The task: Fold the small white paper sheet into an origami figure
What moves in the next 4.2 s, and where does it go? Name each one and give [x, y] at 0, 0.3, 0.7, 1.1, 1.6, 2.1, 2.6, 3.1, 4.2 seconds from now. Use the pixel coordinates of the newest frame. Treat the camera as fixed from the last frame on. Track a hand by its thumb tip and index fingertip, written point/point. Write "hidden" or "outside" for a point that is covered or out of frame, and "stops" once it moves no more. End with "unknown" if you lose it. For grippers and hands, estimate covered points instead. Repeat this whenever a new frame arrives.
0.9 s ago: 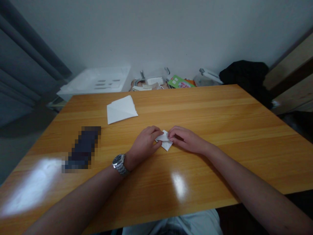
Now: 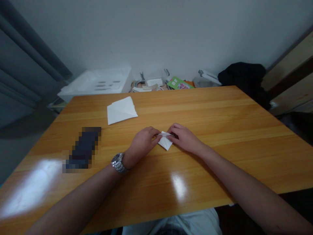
left hand: [161, 136]/[160, 136] [160, 137]/[157, 139] [160, 138]/[155, 140] [161, 135]/[162, 130] [158, 135]/[156, 133] [159, 137]/[159, 133] [160, 131]/[161, 132] [162, 134]/[163, 132] [162, 134]/[164, 128]
right hand: [168, 136]/[168, 137] [168, 136]/[170, 138] [166, 137]/[168, 136] [165, 139]/[167, 137] [167, 143]/[167, 138] [167, 137]/[163, 135] [166, 132]/[161, 131] [168, 135]/[163, 131] [169, 133]/[164, 130]

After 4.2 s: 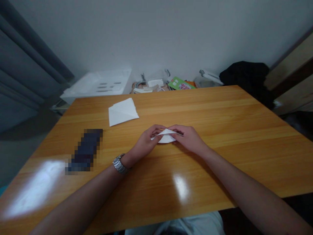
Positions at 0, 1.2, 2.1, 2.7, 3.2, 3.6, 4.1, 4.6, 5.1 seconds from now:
small folded white paper: [167, 136] [168, 137] [167, 139] [166, 142] [168, 143] [167, 143] [167, 144] [166, 147] [164, 146]
left hand: [163, 136]/[166, 129] [162, 135]/[167, 134] [164, 136]/[164, 131] [164, 135]/[163, 136] stops
right hand: [171, 134]/[166, 131] [173, 136]/[167, 133] [170, 136]/[169, 137] [170, 136]/[169, 135] [170, 134]/[171, 134] [171, 131]/[169, 135] [170, 133]/[170, 135] [168, 136]/[168, 138] [169, 135]/[168, 137]

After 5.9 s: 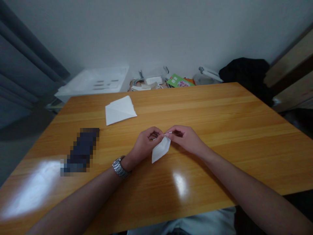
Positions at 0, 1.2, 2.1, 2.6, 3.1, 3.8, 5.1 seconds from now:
small folded white paper: [161, 148] [165, 133] [166, 140] [165, 140] [166, 140] [166, 136] [165, 136]
left hand: [165, 136]/[162, 137] [163, 134]/[161, 128] [164, 136]/[164, 132] [163, 135]/[163, 133] [166, 139]/[166, 133] [159, 129]/[160, 130] [155, 127]/[160, 130]
right hand: [166, 135]/[165, 136] [173, 125]/[173, 127] [167, 135]/[167, 136] stops

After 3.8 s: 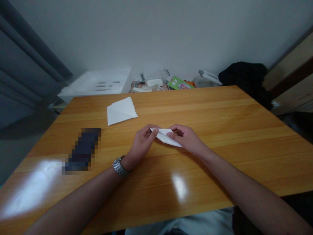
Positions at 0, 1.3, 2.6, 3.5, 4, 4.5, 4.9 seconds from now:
left hand: [160, 129]/[160, 130] [155, 127]/[160, 131] [161, 131]/[162, 132] [164, 135]/[163, 136] [164, 135]/[164, 137] [164, 136]/[163, 137] [163, 133]/[161, 136]

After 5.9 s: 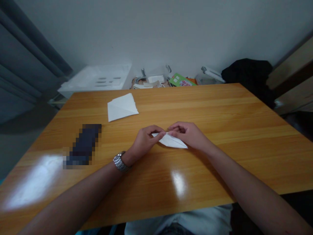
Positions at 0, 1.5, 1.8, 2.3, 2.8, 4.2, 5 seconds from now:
small folded white paper: [170, 140] [168, 139] [168, 140] [165, 138] [169, 139] [166, 134] [168, 132]
left hand: [165, 133]/[164, 135] [165, 134]/[166, 136] [167, 135]/[167, 135] [164, 131]/[162, 133] [166, 134]/[165, 134] [162, 130]/[160, 129] [164, 132]/[164, 129]
right hand: [169, 134]/[169, 133] [169, 134]/[169, 136] [168, 135]/[169, 138] [170, 134]/[169, 134] [172, 129]/[170, 130] [171, 134]/[166, 129] [174, 130]/[168, 126]

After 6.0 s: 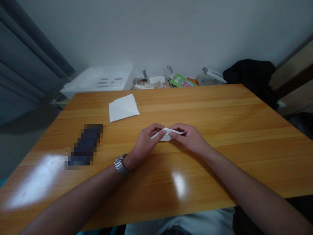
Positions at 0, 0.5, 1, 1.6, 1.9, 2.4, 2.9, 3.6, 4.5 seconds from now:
small folded white paper: [167, 134] [166, 131] [165, 131] [166, 132] [166, 135] [165, 133] [164, 132] [165, 133] [165, 128]
left hand: [166, 132]/[165, 131] [164, 128]/[162, 128] [163, 128]/[159, 128] [164, 129]/[160, 129] [168, 134]/[164, 132] [167, 133]/[162, 131] [166, 132]/[162, 130] [166, 133]/[162, 131] [164, 130]/[160, 123]
right hand: [170, 133]/[168, 133] [174, 129]/[170, 126] [177, 125]/[171, 120] [173, 128]/[171, 129] [173, 129]/[171, 130] [176, 126]/[172, 128] [176, 124]/[173, 127] [175, 125]/[173, 127] [177, 122]/[176, 125]

